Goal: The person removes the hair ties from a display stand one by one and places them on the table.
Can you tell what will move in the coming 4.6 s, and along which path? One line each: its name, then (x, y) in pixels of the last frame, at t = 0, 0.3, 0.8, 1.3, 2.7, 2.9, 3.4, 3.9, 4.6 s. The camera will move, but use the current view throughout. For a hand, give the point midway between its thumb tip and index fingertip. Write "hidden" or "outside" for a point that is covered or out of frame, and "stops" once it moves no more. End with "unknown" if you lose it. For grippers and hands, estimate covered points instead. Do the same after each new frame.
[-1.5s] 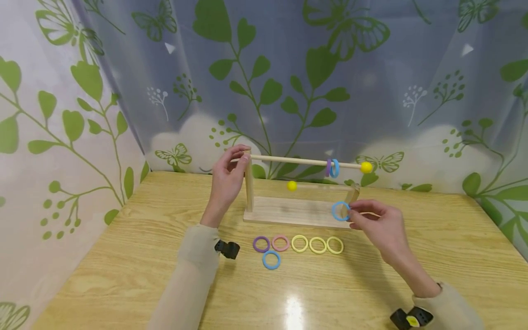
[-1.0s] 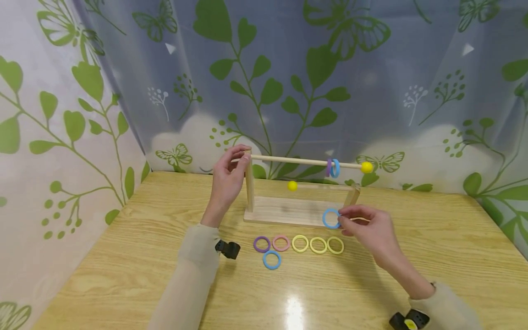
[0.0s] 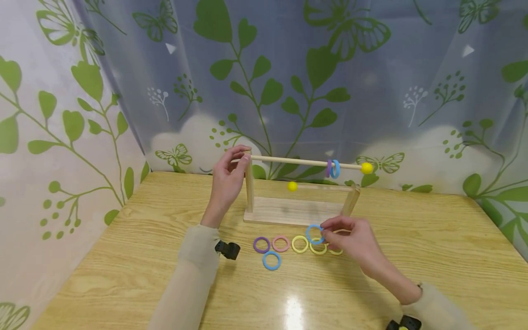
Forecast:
blue hair tie: (315, 234) (311, 239) (304, 246) (299, 251) (290, 259) stops
right hand: (319, 227) (315, 231) (308, 238) (303, 242) (295, 250) (296, 249) (299, 246) (307, 238) (317, 224)

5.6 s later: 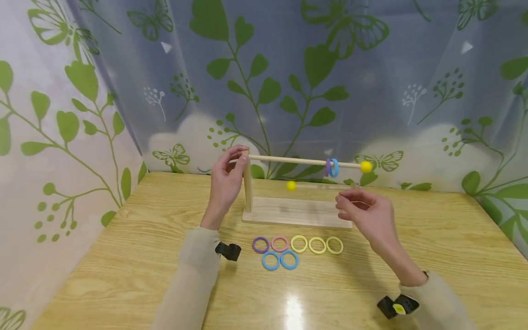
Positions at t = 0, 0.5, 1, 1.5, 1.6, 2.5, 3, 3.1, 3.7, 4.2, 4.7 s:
blue hair tie: (335, 168) (335, 168) (335, 168) (335, 168) (334, 167) (336, 167) (340, 167) (342, 167) (350, 168) (355, 167) (362, 168)
right hand: (334, 196) (335, 187) (334, 180) (332, 175) (332, 175) (333, 172) (337, 171) (338, 172) (346, 172) (352, 172) (359, 172)

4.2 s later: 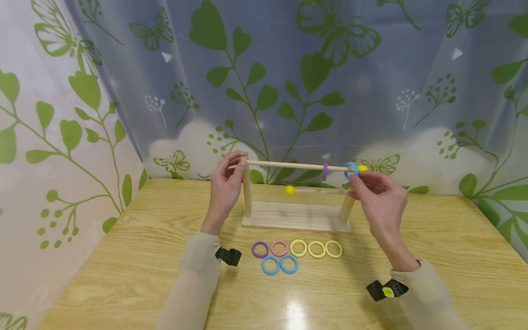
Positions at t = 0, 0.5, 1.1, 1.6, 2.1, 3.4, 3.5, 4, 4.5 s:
blue hair tie: (351, 171) (359, 171) (363, 170) (366, 173) (370, 177) (362, 193) (360, 195) (348, 205) (339, 214)
right hand: (349, 175) (355, 175) (360, 174) (363, 176) (366, 179) (362, 194) (360, 196) (350, 205) (343, 213)

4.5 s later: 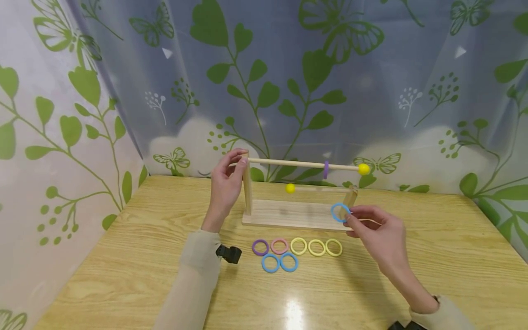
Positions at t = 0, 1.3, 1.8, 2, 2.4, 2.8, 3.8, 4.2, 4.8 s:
blue hair tie: (340, 213) (320, 234) (316, 243) (315, 245) (313, 251) (310, 257) (307, 262) stops
right hand: (344, 212) (325, 229) (320, 237) (319, 240) (317, 245) (314, 248) (312, 252) (314, 245) (321, 226)

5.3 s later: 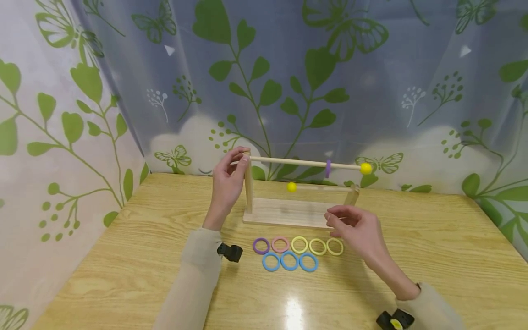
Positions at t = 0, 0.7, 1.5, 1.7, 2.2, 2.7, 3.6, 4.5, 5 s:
thin purple hair tie: (328, 169) (328, 169) (328, 169) (328, 169) (328, 168) (329, 168) (334, 167) (347, 167) (354, 168)
right hand: (324, 212) (329, 194) (329, 181) (327, 179) (323, 175) (323, 172) (331, 170) (345, 170) (352, 171)

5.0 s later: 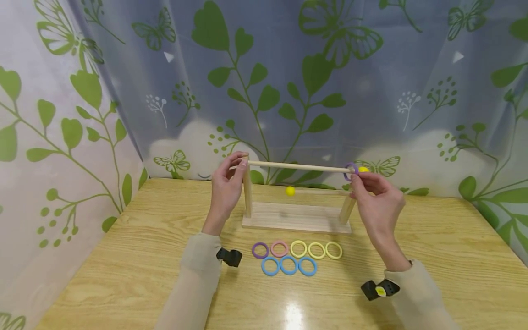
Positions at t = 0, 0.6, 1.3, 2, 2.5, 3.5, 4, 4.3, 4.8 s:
thin purple hair tie: (351, 171) (361, 173) (365, 172) (372, 174) (378, 178) (374, 198) (362, 206) (357, 211) (349, 222)
right hand: (350, 174) (357, 175) (364, 173) (370, 175) (377, 180) (374, 198) (364, 205) (359, 210) (351, 218)

